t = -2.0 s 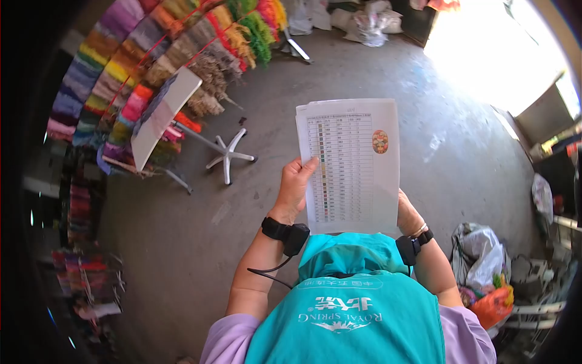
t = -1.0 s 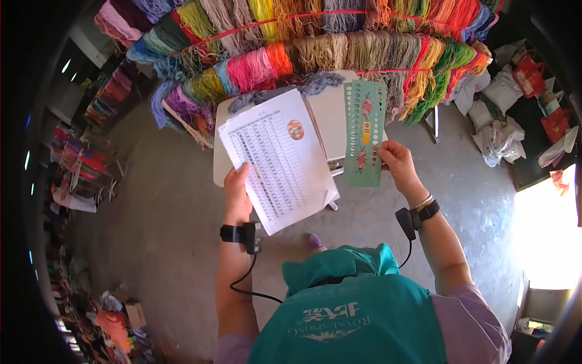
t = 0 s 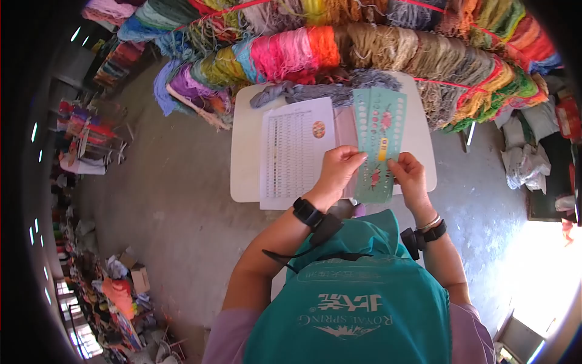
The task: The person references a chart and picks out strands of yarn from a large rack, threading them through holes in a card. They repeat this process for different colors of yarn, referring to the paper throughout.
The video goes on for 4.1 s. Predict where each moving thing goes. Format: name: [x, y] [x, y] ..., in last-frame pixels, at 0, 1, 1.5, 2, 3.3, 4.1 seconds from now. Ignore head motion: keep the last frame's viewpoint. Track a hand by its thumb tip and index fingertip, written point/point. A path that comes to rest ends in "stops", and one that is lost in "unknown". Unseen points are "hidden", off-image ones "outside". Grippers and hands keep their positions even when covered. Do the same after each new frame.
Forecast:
printed paper chart: [297, 155] [308, 163] [312, 156] [307, 154] [307, 145] [307, 145]
green card with holes: [371, 147] [363, 149] [364, 150] [358, 146] [359, 139] [359, 139]
green card with holes: [391, 141] [394, 122] stops
left hand: [365, 153]/[365, 154] [300, 169]/[292, 148] [308, 164]/[294, 135] [304, 156]/[294, 134] [307, 139]/[298, 118] [302, 153]/[291, 133]
right hand: [391, 161]/[389, 162] [377, 187]/[368, 165] [374, 192]/[367, 169] [373, 189]/[365, 166] [375, 168]/[369, 148] unknown

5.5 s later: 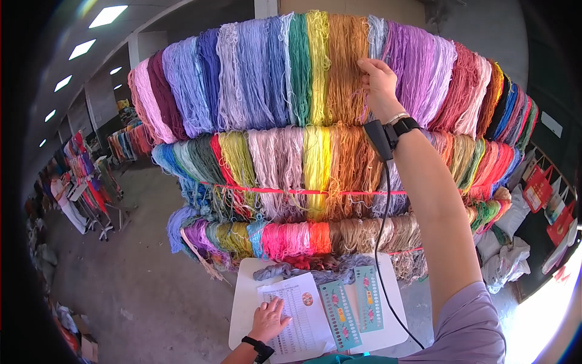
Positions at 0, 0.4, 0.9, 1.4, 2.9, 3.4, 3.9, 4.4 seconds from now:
green card with holes: [340, 315] [340, 315] [340, 315] [340, 315] [344, 323] [348, 324] [345, 324] [344, 327]
golden-brown yarn strand: [359, 68] [363, 73] [423, 223] [434, 282] [339, 291] [338, 292] [331, 293] [326, 299]
left hand: [289, 320]/[282, 302] [289, 322]/[281, 304] [283, 318]/[280, 300] [339, 285]/[345, 282] [321, 295]/[324, 292] [324, 294]/[325, 295] [325, 295]/[328, 300] [319, 293]/[319, 299]
right hand: [359, 61]/[362, 61] [367, 64]/[368, 64] [434, 249]/[437, 252] [450, 288]/[452, 291] [333, 289]/[333, 290] [330, 294]/[330, 293] [323, 291]/[329, 290] [332, 287]/[332, 296]

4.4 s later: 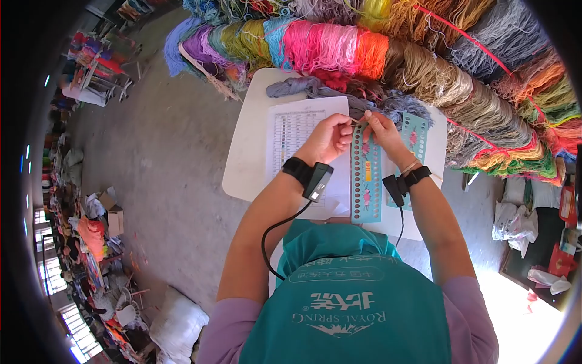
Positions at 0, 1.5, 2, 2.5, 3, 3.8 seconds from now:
green card with holes: [366, 171] [378, 155] stops
golden-brown yarn strand: [356, 119] [316, 90] stops
left hand: [347, 116]/[345, 124] [315, 114]/[321, 98] [303, 128]/[304, 114] [303, 132]/[303, 117] stops
right hand: [365, 113]/[362, 126] [387, 103]/[385, 94] unknown

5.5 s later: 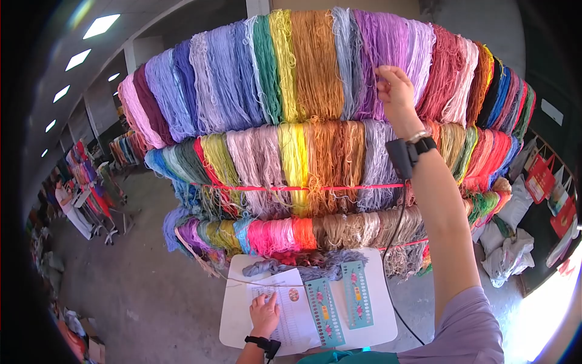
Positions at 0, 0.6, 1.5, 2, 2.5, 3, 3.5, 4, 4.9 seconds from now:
purple yarn strand: [376, 73] [432, 294] [342, 292] [316, 293] [319, 289] [313, 292] [320, 293] [322, 289] [282, 280]
left hand: [278, 307]/[276, 295] [269, 290]/[268, 281] [337, 289]/[343, 291] [311, 296]/[315, 297] [315, 293]/[317, 289] [311, 293]/[311, 294] [319, 296]/[322, 301] [320, 290]/[321, 295] [265, 314]/[262, 303]
right hand: [381, 68]/[378, 66] [435, 312]/[438, 312] [332, 299]/[325, 273] [322, 294]/[321, 293] [324, 291]/[325, 290] [317, 294]/[321, 291] [318, 292]/[324, 289] [323, 286]/[323, 288] [325, 287]/[324, 287]

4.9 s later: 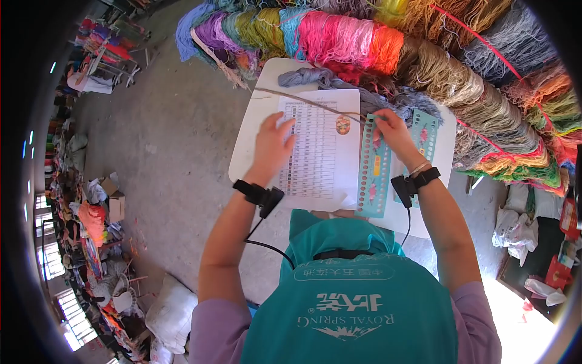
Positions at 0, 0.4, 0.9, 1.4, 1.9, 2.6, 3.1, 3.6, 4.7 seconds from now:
green card with holes: [376, 166] [408, 156] [410, 143] stops
left hand: [291, 135]/[291, 119] [317, 144]/[317, 123] [317, 132]/[310, 111] [313, 125]/[304, 107] [304, 128]/[292, 114] [323, 140]/[309, 126] [333, 137]/[320, 122] [341, 143]/[330, 127] [434, 172]/[438, 158]
right hand: [377, 120]/[374, 119] [408, 98]/[408, 103] [449, 74]/[445, 73] unknown

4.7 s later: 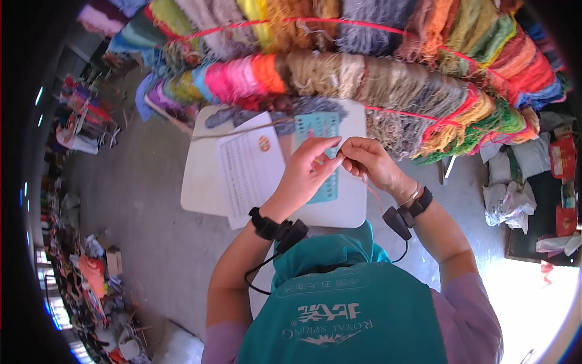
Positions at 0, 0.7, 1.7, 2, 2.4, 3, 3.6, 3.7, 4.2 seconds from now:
green card with holes: [316, 157] [316, 157] [330, 162] [330, 162] [327, 162] [332, 165] [335, 168] [338, 167] [341, 165]
rust-brown yarn strand: [350, 164] [312, 137] [311, 131] [304, 128] [303, 133] [311, 130] [230, 136] [242, 128] [242, 128]
left hand: [337, 159]/[340, 146] [301, 141]/[308, 141] [308, 133]/[311, 135] [293, 131]/[294, 133] [301, 131]/[305, 140] [305, 128]/[304, 134] [175, 141]/[177, 138] [208, 159]/[208, 154] [241, 176]/[242, 164]
right hand: [351, 146]/[344, 156] [320, 137]/[321, 139] [316, 133]/[317, 131] [311, 134]/[316, 132] [303, 131]/[312, 131] [315, 125]/[314, 122] [318, 134]/[316, 126] stops

